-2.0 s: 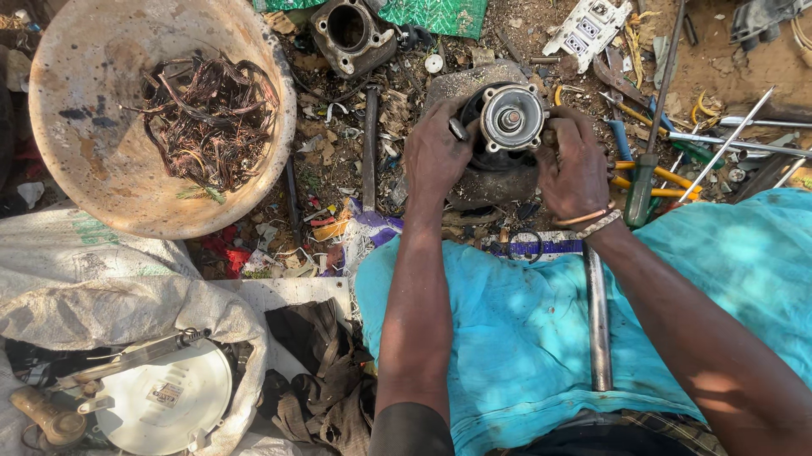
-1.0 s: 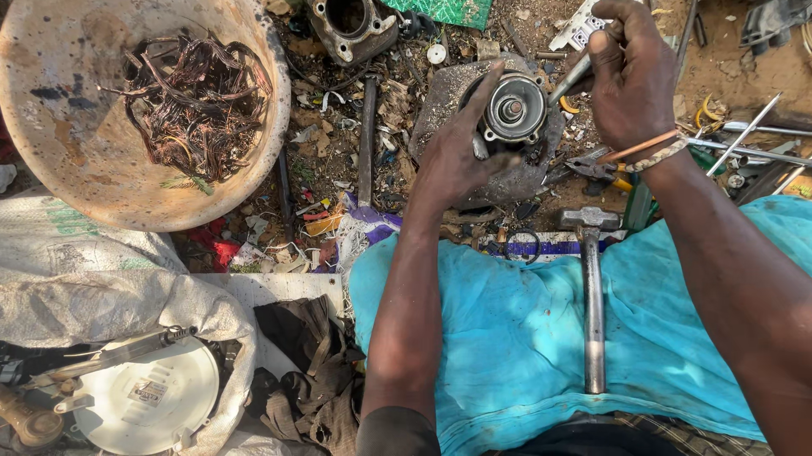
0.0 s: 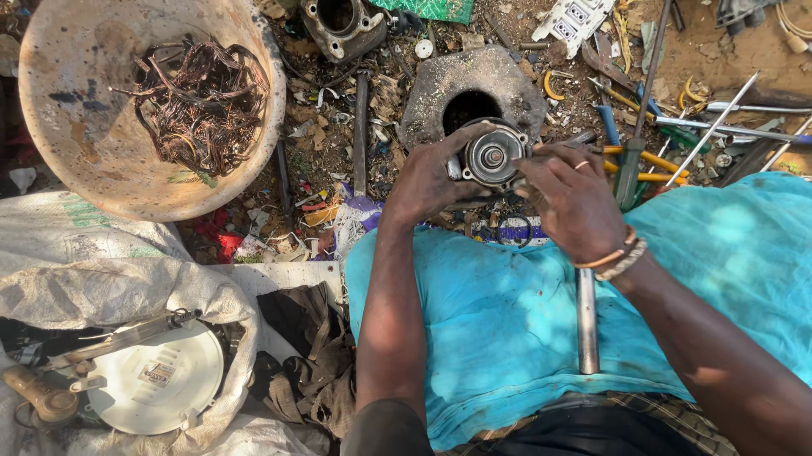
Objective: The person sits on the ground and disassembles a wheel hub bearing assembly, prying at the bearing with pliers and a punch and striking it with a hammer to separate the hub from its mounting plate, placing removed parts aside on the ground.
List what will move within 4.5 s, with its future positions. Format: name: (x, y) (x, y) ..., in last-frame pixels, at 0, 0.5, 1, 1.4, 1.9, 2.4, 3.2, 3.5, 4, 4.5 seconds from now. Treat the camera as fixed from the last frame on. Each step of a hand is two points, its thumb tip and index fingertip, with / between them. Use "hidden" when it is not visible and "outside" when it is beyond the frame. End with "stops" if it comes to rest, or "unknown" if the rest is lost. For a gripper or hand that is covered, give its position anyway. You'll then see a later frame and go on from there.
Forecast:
flat steel chisel: (453, 168) (458, 173) (457, 167) (424, 152) (573, 185) (551, 193) (435, 158) (448, 179) (600, 182) (584, 181)
metal-handled hammer: (585, 289) (585, 289) (585, 289) (585, 289) (582, 289) (580, 286) (576, 282) (576, 282) (589, 279) (612, 268)
left hand: (484, 196)/(488, 123) (494, 201)/(496, 126) (471, 176)/(487, 115) (455, 140)/(447, 96) (671, 208)/(721, 190) (625, 205)/(608, 201) (451, 110)/(435, 145) (481, 129)/(460, 160) (707, 199)/(703, 193) (653, 188)/(651, 182)
right hand: (522, 192)/(524, 150) (491, 216)/(546, 150) (483, 202)/(536, 155) (499, 228)/(559, 161) (564, 228)/(585, 200) (563, 238)/(579, 216) (524, 153)/(519, 139) (553, 151)/(559, 136) (583, 243)/(597, 240) (585, 202)/(582, 193)

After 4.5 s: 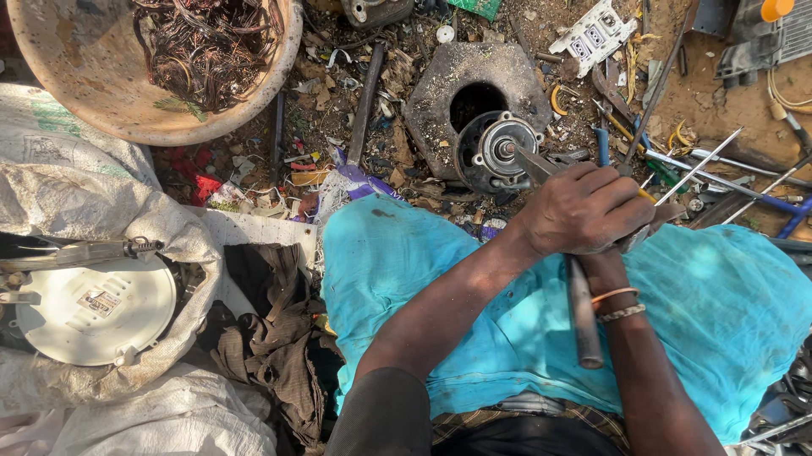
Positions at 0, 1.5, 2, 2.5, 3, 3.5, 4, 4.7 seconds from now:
flat steel chisel: (571, 194) (588, 193) (587, 190) (580, 197) (581, 191) (581, 193) (561, 177) (567, 195)
metal-handled hammer: (579, 286) (712, 341) (718, 422) (733, 399) (731, 400) (700, 353) (692, 375) (716, 388)
left hand: (632, 212)/(632, 206) (630, 199)/(634, 188) (635, 202)/(633, 190) (635, 218)/(621, 207) (632, 211)/(626, 195) (630, 208)/(622, 199) (619, 194)/(601, 185) (631, 213)/(614, 206)
right hand: (565, 221)/(564, 212) (686, 342)/(719, 317) (730, 374)/(760, 350) (701, 390)/(705, 377) (695, 389)/(694, 387) (646, 355)/(663, 329) (662, 375)/(672, 345) (682, 371)/(729, 337)

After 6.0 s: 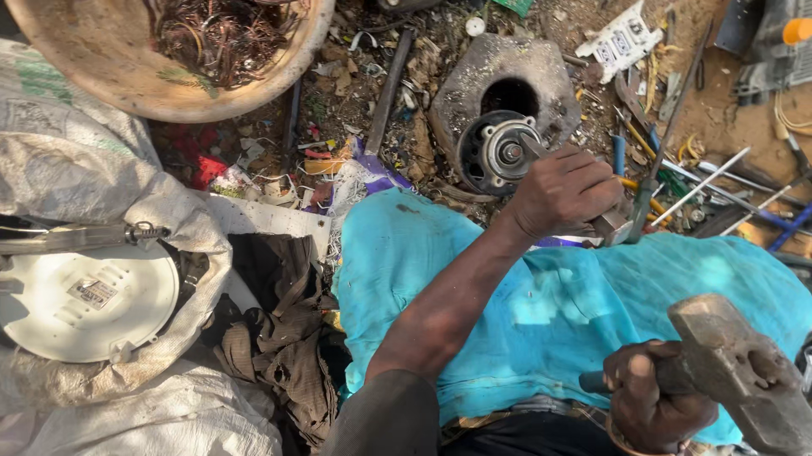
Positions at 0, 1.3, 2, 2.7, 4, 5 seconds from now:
flat steel chisel: (574, 186) (570, 196) (595, 197) (587, 206) (584, 202) (580, 187)
metal-handled hammer: (685, 372) (705, 360) (682, 351) (689, 351) (717, 372) (732, 383)
left hand: (628, 209)/(622, 198) (622, 216)/(622, 203) (651, 208)/(633, 212) (631, 233)/(629, 222) (628, 231)/(615, 214) (615, 210)/(611, 192)
right hand: (646, 351)/(655, 342) (675, 345)/(676, 347) (651, 339)/(657, 334) (658, 339)/(667, 334) (687, 351)/(680, 363) (697, 340)/(691, 336)

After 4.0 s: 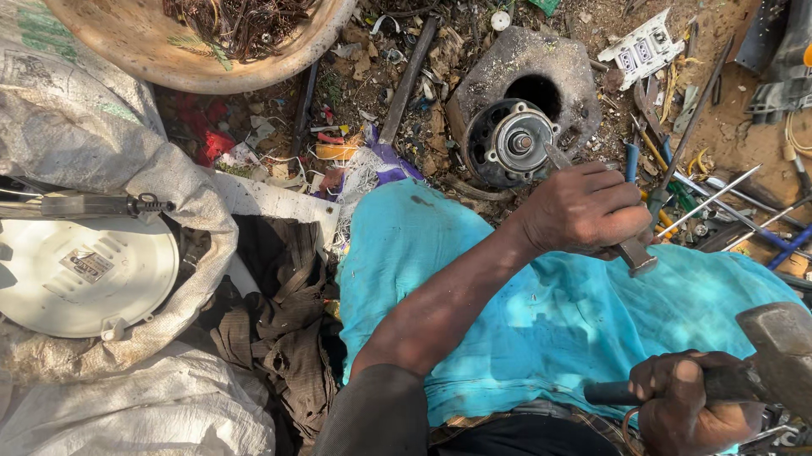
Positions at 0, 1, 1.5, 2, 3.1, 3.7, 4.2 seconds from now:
flat steel chisel: (598, 208) (594, 192) (603, 194) (602, 201) (602, 174) (605, 198) (603, 184)
metal-handled hammer: (717, 385) (729, 398) (709, 372) (711, 392) (670, 371) (700, 377) (654, 325)
left hand: (639, 240)/(629, 222) (628, 218)/(627, 199) (642, 213)/(641, 204) (644, 233)/(647, 213) (643, 199)/(642, 178) (649, 222)/(646, 210) (650, 211)/(641, 187)
right hand: (689, 363)/(680, 375) (701, 353)/(694, 348) (671, 347)/(655, 362) (676, 366)/(665, 389) (633, 354)/(644, 350) (665, 357)/(647, 380) (627, 312)/(620, 338)

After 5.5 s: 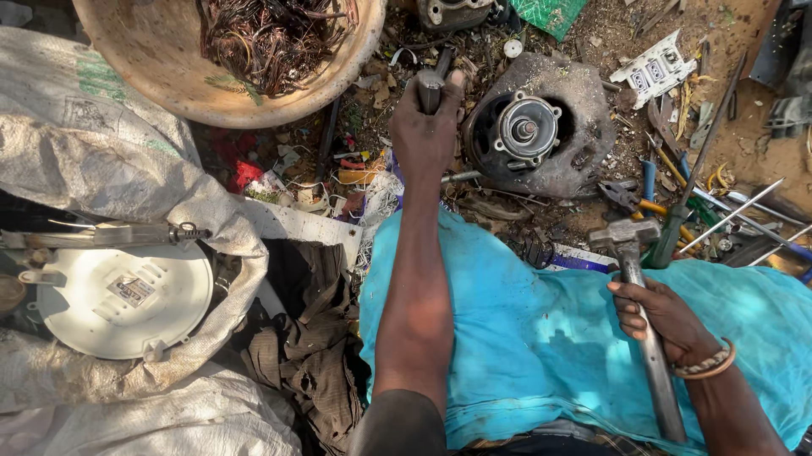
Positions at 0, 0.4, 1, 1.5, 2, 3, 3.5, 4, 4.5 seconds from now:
round metal hub bearing assembly: (521, 132) (526, 130) (521, 133) (552, 153) (563, 163) (555, 171) (558, 170) (545, 146) (543, 174)
flat steel chisel: (429, 94) (460, 115) (460, 118) (491, 137) (502, 140) (508, 138) (515, 181) (502, 152) (510, 178)
metal-handled hammer: (644, 323) (644, 325) (614, 322) stops
short steel rod punch: (461, 176) (461, 176) (461, 176) (461, 176) (461, 176) (461, 176) (497, 195) (531, 212) hidden
left hand: (469, 80)/(454, 96) (489, 112)/(468, 122) (471, 130)/(462, 103) (496, 151)/(493, 129) (506, 154)/(518, 125) (530, 144)/(517, 130) (539, 208)/(533, 128) (543, 184)/(537, 108) (529, 222)/(546, 143)
right hand: (615, 289)/(620, 294) (601, 283)/(606, 266) (434, 197)/(431, 176) (494, 244)/(490, 231) (523, 217)/(573, 131) (503, 220)/(579, 146) (478, 223)/(489, 208) (519, 218)/(530, 206) (539, 223)/(552, 201)

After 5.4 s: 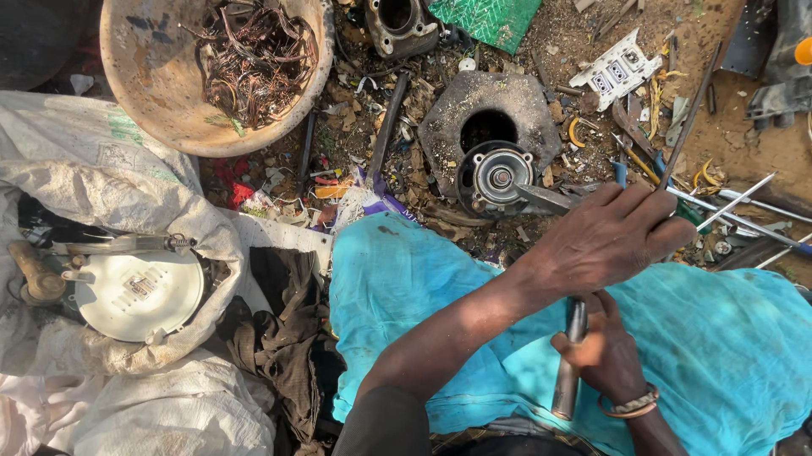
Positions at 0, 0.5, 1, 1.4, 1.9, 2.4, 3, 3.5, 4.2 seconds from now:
flat steel chisel: (584, 212) (580, 205) (592, 194) (602, 196) (586, 193) (575, 192) (570, 190) (478, 150) (501, 151)
metal-handled hammer: (575, 329) (620, 327) (629, 333) (719, 330) (688, 308) (676, 320) (684, 310) (589, 328) (575, 322)
left hand: (661, 244)/(674, 228) (656, 226)/(668, 212) (655, 193)/(654, 182) (660, 190)/(651, 178) (640, 193)/(633, 174) (639, 201)/(625, 180) (627, 193)/(618, 163) (507, 163)/(471, 163) (529, 153)/(507, 161)
right hand: (559, 335)/(579, 292) (619, 292)/(601, 289) (633, 278)/(610, 274) (734, 323)/(737, 308) (687, 316)/(701, 287) (664, 322)/(680, 297) (687, 310)/(698, 284) (578, 293)/(580, 293) (560, 292)/(555, 286)

